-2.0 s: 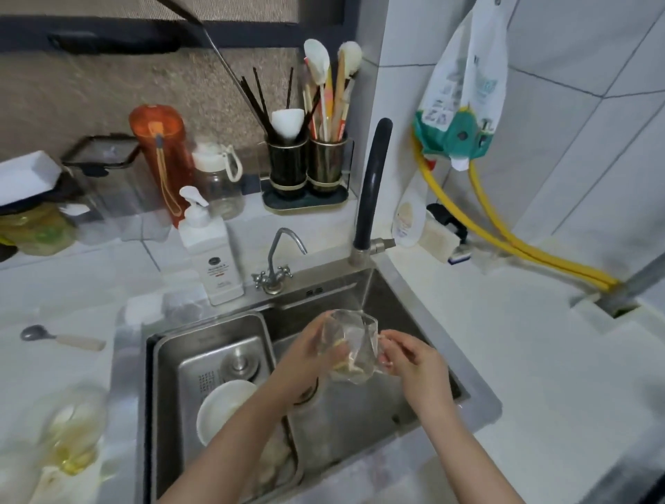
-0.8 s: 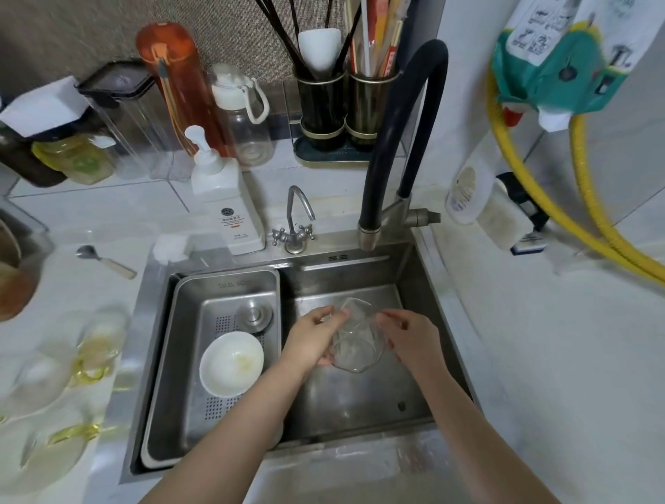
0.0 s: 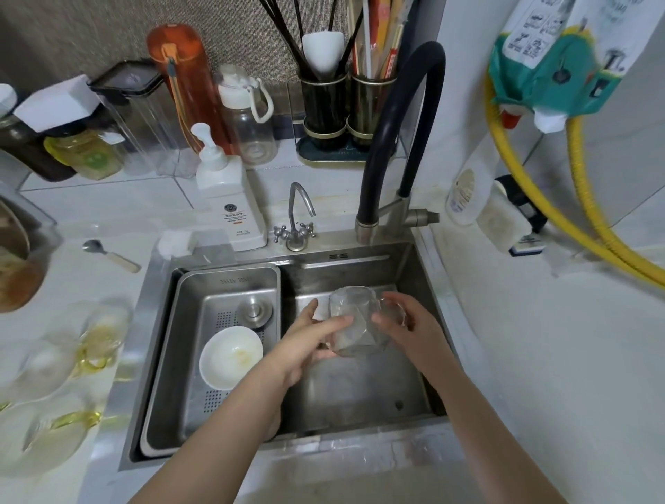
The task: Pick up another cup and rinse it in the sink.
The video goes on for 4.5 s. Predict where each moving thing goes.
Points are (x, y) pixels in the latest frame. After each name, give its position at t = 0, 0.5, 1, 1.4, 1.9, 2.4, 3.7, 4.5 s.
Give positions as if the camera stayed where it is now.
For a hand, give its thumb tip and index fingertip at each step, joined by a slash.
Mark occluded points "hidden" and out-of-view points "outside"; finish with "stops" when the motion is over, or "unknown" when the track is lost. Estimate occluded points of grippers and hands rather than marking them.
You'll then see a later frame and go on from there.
clear faceted glass mug: (356, 321) (361, 299) (368, 267) (368, 262) (354, 276) (349, 269) (359, 292) (351, 290)
left hand: (356, 318)/(322, 298) (380, 310)/(350, 277) (391, 282)/(359, 241) (391, 281)/(361, 237) (374, 286)/(349, 247) (353, 284)/(336, 237) (340, 296)/(341, 266) (336, 298)/(329, 267)
right hand: (373, 314)/(379, 295) (391, 290)/(383, 273) (427, 219)/(433, 215) (436, 222)/(431, 220) (396, 262)/(386, 266) (383, 285)/(373, 292) (376, 309)/(367, 321) (375, 292)/(365, 303)

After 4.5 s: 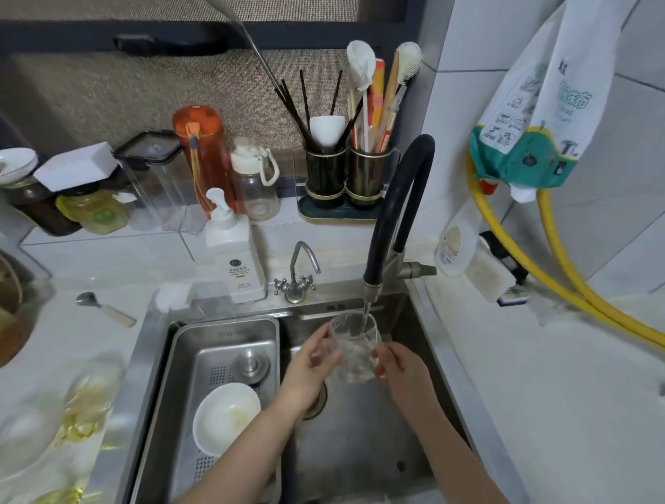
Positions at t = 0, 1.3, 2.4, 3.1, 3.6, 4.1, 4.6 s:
clear faceted glass mug: (355, 345) (353, 350) (346, 338) (340, 337) (346, 336) (355, 338) (363, 343)
left hand: (341, 354)/(333, 322) (361, 326)/(344, 334) (338, 311)/(325, 308) (329, 307)/(333, 321) (331, 304)/(338, 322) (348, 315)/(353, 325) (354, 321)/(362, 331)
right hand: (379, 347)/(371, 359) (370, 330)/(369, 342) (345, 312)/(338, 321) (339, 325)/(339, 315) (340, 332)/(354, 312) (341, 346)/(350, 316) (356, 335)/(361, 316)

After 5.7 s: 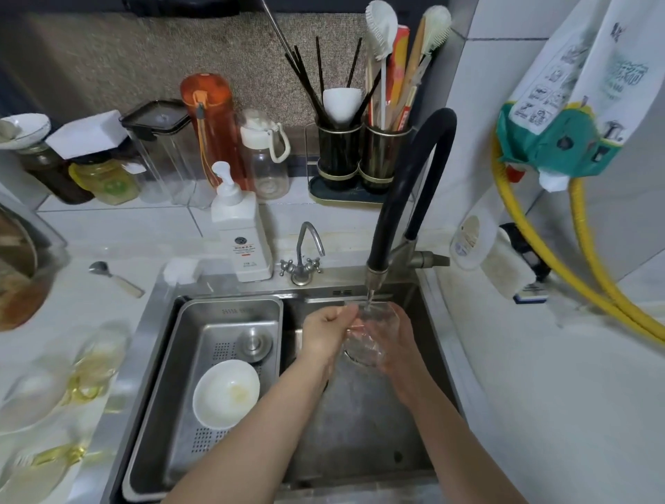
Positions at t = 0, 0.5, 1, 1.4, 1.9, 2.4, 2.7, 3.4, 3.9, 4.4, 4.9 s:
clear faceted glass mug: (372, 331) (370, 333) (366, 330) (368, 324) (370, 326) (372, 335) (371, 330) (357, 335) (365, 328) (366, 339) (358, 333)
left hand: (356, 304)/(364, 315) (356, 303)/(362, 315) (346, 308)/(366, 318) (351, 298)/(359, 316) (353, 310)/(367, 317) (368, 315)/(376, 320) (352, 286)/(360, 306) (354, 307)/(366, 314) (354, 310)/(344, 300) (340, 332)/(333, 342) (332, 335)/(325, 340)
right hand: (361, 321)/(378, 300) (378, 324)/(380, 300) (372, 308)/(373, 295) (346, 332)/(370, 293) (369, 325)/(379, 304) (364, 322)/(366, 316) (353, 320)/(363, 310) (344, 356)/(358, 313) (351, 357)/(361, 314) (351, 365)/(359, 322) (345, 355)/(354, 317)

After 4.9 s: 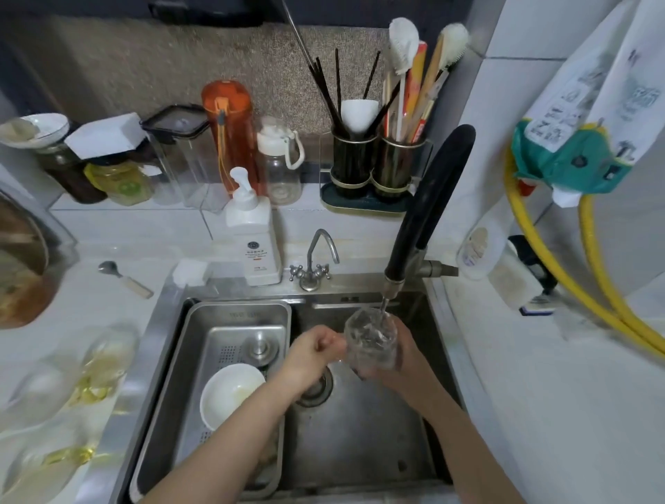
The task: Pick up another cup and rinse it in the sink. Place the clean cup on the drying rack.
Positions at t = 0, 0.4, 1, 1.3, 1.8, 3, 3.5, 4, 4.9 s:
clear faceted glass mug: (371, 341) (369, 331) (380, 331) (381, 322) (379, 329) (371, 397) (385, 393) (388, 399) outside
left hand: (345, 342)/(338, 346) (342, 324)/(335, 335) (354, 328)/(348, 335) (357, 322)/(353, 331) (355, 326)/(351, 336) (354, 387)/(345, 361) (374, 395)/(371, 386) (361, 422)/(369, 430) outside
right hand: (358, 363)/(366, 325) (364, 351)/(365, 311) (390, 342)/(386, 310) (430, 280)/(445, 264) (422, 300)/(428, 271) (342, 431)/(383, 385) (355, 442)/(410, 362) (349, 472)/(418, 367) outside

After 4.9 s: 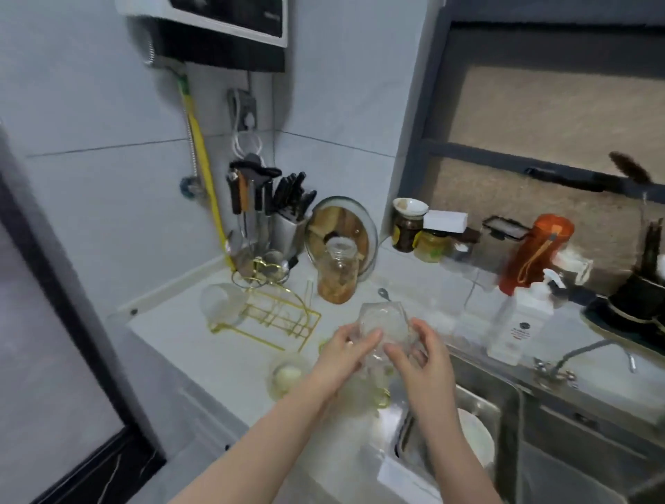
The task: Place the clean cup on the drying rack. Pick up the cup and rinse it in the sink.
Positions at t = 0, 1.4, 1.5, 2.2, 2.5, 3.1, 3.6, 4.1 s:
clear faceted glass mug: (383, 328) (255, 323) stops
textured glass mug with yellow handle: (289, 377) (289, 377) (289, 377) (289, 377) (294, 381) (293, 383) (381, 399) (574, 489)
left hand: (385, 328)/(373, 334) (242, 305)/(236, 311) (243, 307)/(237, 312) (254, 339)/(250, 340) (270, 356)/(278, 351) (265, 370)/(274, 358) (372, 395)/(377, 354) outside/(603, 451)
right hand: (385, 345)/(406, 317) (258, 300)/(265, 294) (258, 302)/(265, 297) (278, 339)/(283, 320) (281, 375)/(293, 363) (286, 394)/(291, 392) (396, 421)/(396, 412) outside

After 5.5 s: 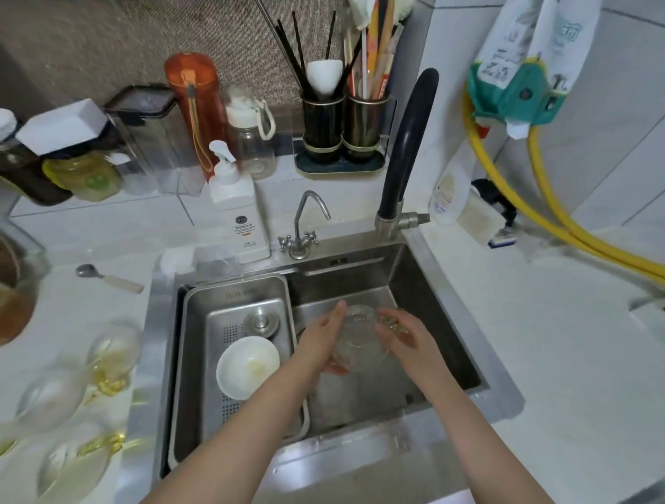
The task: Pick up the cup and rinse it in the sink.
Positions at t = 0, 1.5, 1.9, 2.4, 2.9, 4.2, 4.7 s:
textured glass mug with yellow handle: (361, 338) (389, 257) (387, 256) (384, 263) (386, 265) (376, 280) (388, 277)
left hand: (348, 296)/(347, 312) (417, 271)/(380, 232) (414, 273)/(379, 233) (408, 281)/(375, 242) (412, 282)/(379, 244) (387, 297)/(379, 260) (397, 294)/(394, 258)
right hand: (371, 325)/(373, 307) (421, 220)/(420, 225) (427, 220)/(419, 224) (431, 220)/(424, 224) (421, 235)/(414, 236) (406, 288)/(400, 286) (414, 286)/(410, 288)

